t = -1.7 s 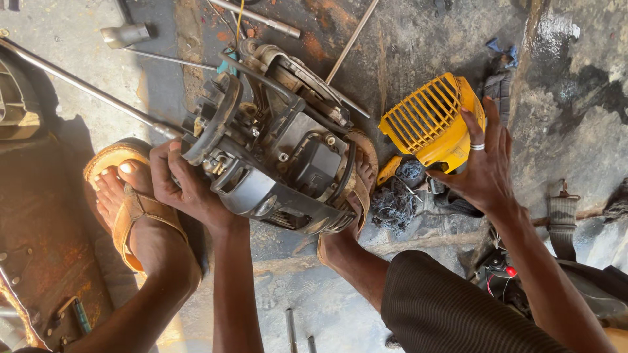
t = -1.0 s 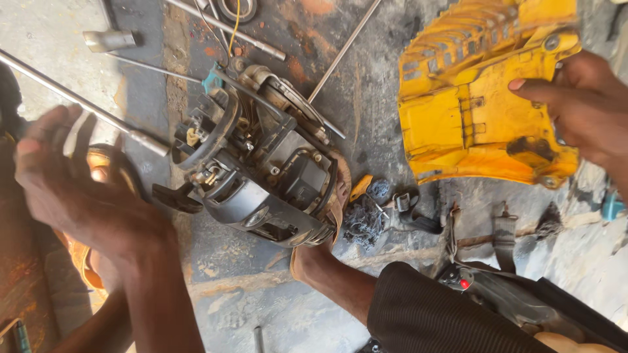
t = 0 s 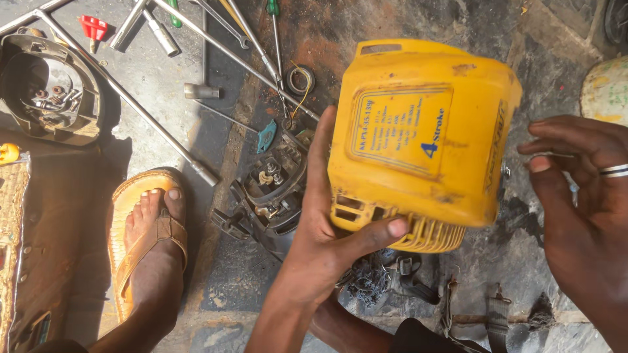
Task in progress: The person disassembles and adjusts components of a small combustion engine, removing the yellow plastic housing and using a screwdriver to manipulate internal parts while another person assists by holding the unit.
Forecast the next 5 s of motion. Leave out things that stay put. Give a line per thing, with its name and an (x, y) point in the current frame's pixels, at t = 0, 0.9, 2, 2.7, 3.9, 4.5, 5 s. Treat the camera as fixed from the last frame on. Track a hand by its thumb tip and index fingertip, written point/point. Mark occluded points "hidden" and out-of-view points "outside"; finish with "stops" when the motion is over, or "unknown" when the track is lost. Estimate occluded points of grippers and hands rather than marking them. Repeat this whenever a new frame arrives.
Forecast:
yellow plastic engine cover: (420, 142) (426, 170) (348, 178) (345, 179) (342, 177) (344, 175) (339, 178)
small black and grey engine: (278, 193) (278, 193) (296, 227) (286, 223) (284, 220) stops
left hand: (406, 227)/(336, 116) (466, 275)/(453, 204) (267, 151)/(284, 149) (223, 156)/(282, 156) (214, 165)/(280, 158) (212, 162)/(278, 160) (217, 160)/(279, 160)
right hand: (528, 167)/(541, 132) (452, 234)/(444, 110) (358, 246)/(357, 130) (351, 244)/(356, 131) (360, 253)/(347, 136) (361, 253)/(346, 137) (349, 250)/(341, 139)

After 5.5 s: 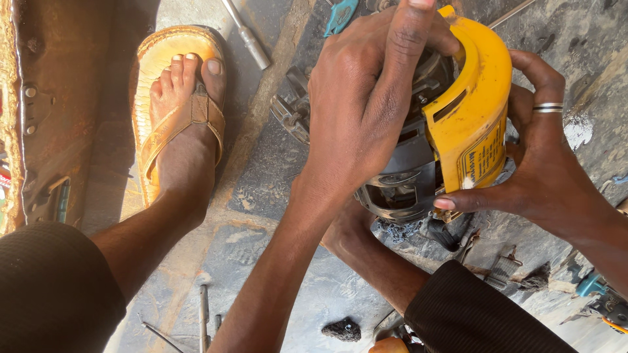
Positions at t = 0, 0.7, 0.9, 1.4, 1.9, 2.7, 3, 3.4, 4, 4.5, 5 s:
yellow plastic engine cover: (472, 110) (476, 110) (476, 110) (474, 108) (471, 110) (457, 125) (460, 126) (466, 123) (473, 127) (475, 124) (456, 124)
small black and grey engine: (407, 145) (407, 142) (408, 141) (410, 141) (414, 145) (446, 132) (451, 130) (460, 140) (449, 146) (470, 150) (453, 142)
left hand: (413, 10)/(445, 51) (413, 14)/(446, 50) (415, 12)/(443, 55) (433, 10)/(445, 51) (452, 11)/(451, 49) outside/(461, 50) (488, 0)/(455, 66) (491, 35)/(453, 70) (471, 55)/(438, 75) (509, 69)/(469, 70) (480, 54)/(442, 51)
right hand: (440, 202)/(505, 58) (444, 206)/(507, 58) (443, 205)/(508, 56) (441, 204)/(506, 55) (442, 203)/(507, 48) (444, 222)/(506, 60) (457, 211)/(506, 61) (461, 205)/(511, 63) (458, 206)/(514, 68) (458, 201)/(504, 85) (447, 199)/(483, 102)

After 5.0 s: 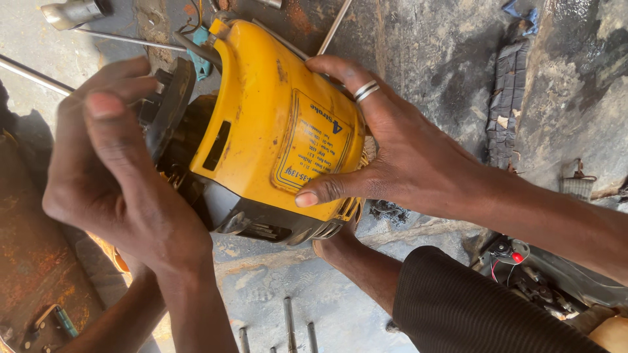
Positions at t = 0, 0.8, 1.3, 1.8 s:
yellow plastic engine cover: (283, 123) (302, 154) (314, 155) (296, 146)
small black and grey engine: (231, 176) (285, 237) (300, 235) (280, 223)
left hand: (106, 126)/(155, 99) (265, 137)/(269, 126) (266, 136)/(271, 122) unknown
right hand: (312, 209)/(317, 71) (331, 229)/(322, 101) (303, 252)/(357, 138) (302, 239)/(353, 140)

